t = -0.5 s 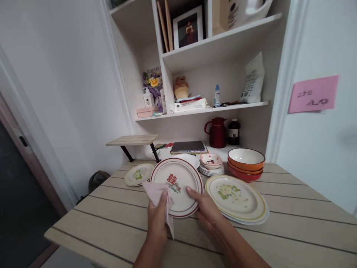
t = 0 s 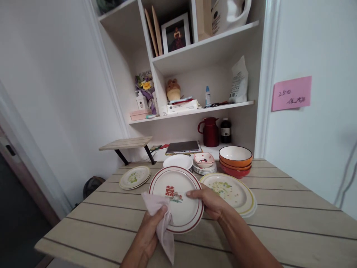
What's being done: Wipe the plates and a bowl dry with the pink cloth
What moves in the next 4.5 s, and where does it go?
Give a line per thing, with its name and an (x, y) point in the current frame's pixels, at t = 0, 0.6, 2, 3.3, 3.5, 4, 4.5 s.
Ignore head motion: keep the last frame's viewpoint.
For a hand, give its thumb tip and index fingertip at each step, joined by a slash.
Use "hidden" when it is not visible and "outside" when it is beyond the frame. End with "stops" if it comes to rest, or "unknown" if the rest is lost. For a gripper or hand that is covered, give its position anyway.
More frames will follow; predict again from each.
white plate with red rim: (176, 199) (177, 224) (183, 208) (162, 190) (171, 190) (182, 204) (185, 221)
pink cloth: (160, 217) (154, 206) (164, 214) (151, 206) (159, 208) (163, 209) (163, 210)
left hand: (167, 205)/(166, 195) (164, 207)/(167, 203) (172, 206)/(174, 200) (156, 197)/(155, 191) (165, 197)/(165, 191) (170, 200)/(174, 196) (172, 202)/(175, 198)
right hand: (186, 197)/(180, 187) (181, 201)/(173, 195) (190, 197)/(189, 189) (169, 191)/(168, 187) (177, 189)/(177, 187) (188, 194)/(184, 188) (186, 192)/(182, 186)

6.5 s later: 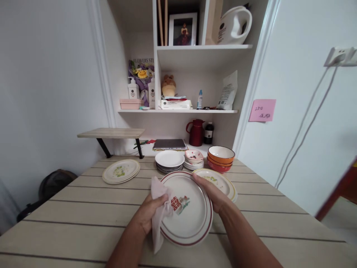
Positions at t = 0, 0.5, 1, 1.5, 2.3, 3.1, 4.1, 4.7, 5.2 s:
white plate with red rim: (185, 208) (162, 181) (177, 192) (173, 186) (175, 189) (170, 176) (182, 191) (168, 181) (163, 177)
pink cloth: (160, 207) (151, 198) (157, 200) (157, 198) (154, 198) (157, 194) (164, 212) (142, 193) (149, 195)
left hand: (170, 198)/(170, 191) (156, 186)/(156, 182) (165, 188)/(164, 184) (163, 185)/(164, 182) (164, 191)/(161, 187) (161, 183)/(162, 177) (171, 199)/(170, 191) (152, 184)/(144, 179) (156, 185)/(150, 178)
right hand: (192, 175)/(184, 180) (176, 181)/(174, 173) (185, 180)/(183, 175) (182, 181)/(183, 176) (183, 182)/(183, 173) (180, 178)/(178, 174) (190, 181)/(188, 180) (181, 180)/(181, 171) (176, 181)/(175, 174)

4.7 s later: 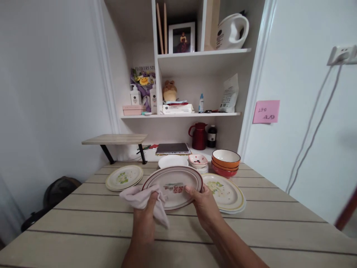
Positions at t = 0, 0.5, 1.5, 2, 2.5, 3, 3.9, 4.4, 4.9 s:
white plate with red rim: (173, 188) (167, 183) (174, 200) (172, 187) (183, 196) (177, 201) (182, 194) (181, 202) (177, 188)
pink cloth: (146, 200) (153, 202) (148, 205) (152, 202) (171, 219) (149, 204) (169, 223) (163, 217) (151, 205)
left hand: (156, 192)/(147, 186) (161, 192)/(154, 185) (164, 199)/(156, 197) (159, 192)/(153, 185) (170, 208)/(173, 202) (164, 199)/(157, 196) (167, 206)/(168, 200) (173, 209)/(170, 205) (162, 197)/(156, 190)
right hand: (185, 187)/(185, 177) (180, 188)/(180, 180) (185, 194)/(185, 193) (185, 187)/(183, 180) (191, 190)/(188, 177) (188, 189)/(189, 189) (190, 186)/(202, 165) (188, 198)/(189, 201) (193, 182)/(190, 175)

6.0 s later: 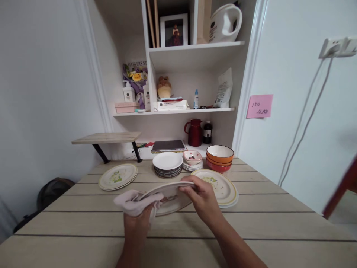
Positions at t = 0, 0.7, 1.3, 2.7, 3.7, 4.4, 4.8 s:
white plate with red rim: (167, 197) (161, 180) (174, 196) (168, 195) hidden (160, 213) (162, 206)
pink cloth: (137, 203) (144, 201) (161, 224) (122, 199) (171, 204) (168, 199) (156, 211)
left hand: (153, 197)/(149, 197) (156, 195)/(150, 186) (161, 208)/(161, 200) (133, 194)/(116, 191) (159, 216)/(172, 207) (160, 203)/(168, 190) (155, 210)/(160, 203)
right hand: (181, 187)/(181, 188) (178, 182)/(177, 170) (185, 190)/(180, 189) (176, 192)/(174, 187) unknown

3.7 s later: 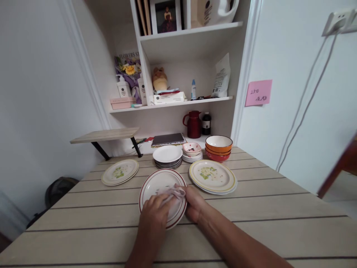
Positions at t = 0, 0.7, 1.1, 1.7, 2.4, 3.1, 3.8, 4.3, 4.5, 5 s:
white plate with red rim: hidden (162, 203) (164, 197) (164, 199) (164, 199) (161, 204) (163, 197) (166, 194) (166, 195) (164, 197)
pink cloth: (172, 194) (169, 190) (158, 202) (157, 191) (162, 194) (158, 220) (168, 206) (171, 192) (173, 193) (152, 211)
left hand: (161, 206)/(173, 197) (162, 194)/(169, 181) (157, 201)/(162, 194) (152, 189)/(156, 180) (158, 191)/(157, 181) (153, 227)/(156, 205) (163, 209)/(158, 185) (166, 199)/(167, 180) (169, 200)/(174, 181) (138, 221)/(156, 211)

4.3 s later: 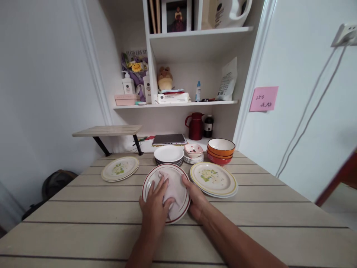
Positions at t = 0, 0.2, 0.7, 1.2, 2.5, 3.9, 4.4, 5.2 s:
white plate with red rim: (166, 194) (166, 195) (164, 196) (159, 209) (162, 204) (162, 209) (161, 210) (163, 201)
pink cloth: (172, 192) (174, 193) (151, 209) (170, 184) (162, 178) (147, 213) (149, 215) (176, 191)
left hand: (166, 198)/(168, 179) (169, 199)/(175, 181) (137, 219)/(155, 210) (161, 204)/(173, 189) (158, 203)/(162, 180) (147, 217)/(149, 211) (138, 218)/(141, 198) (169, 198)/(177, 185)
right hand: (180, 176)/(170, 179) (180, 176)/(170, 180) (179, 176)/(169, 181) (173, 182)/(163, 188) (174, 181)/(166, 184) (172, 183)/(164, 189) (172, 184)/(164, 190) (177, 178)/(167, 184)

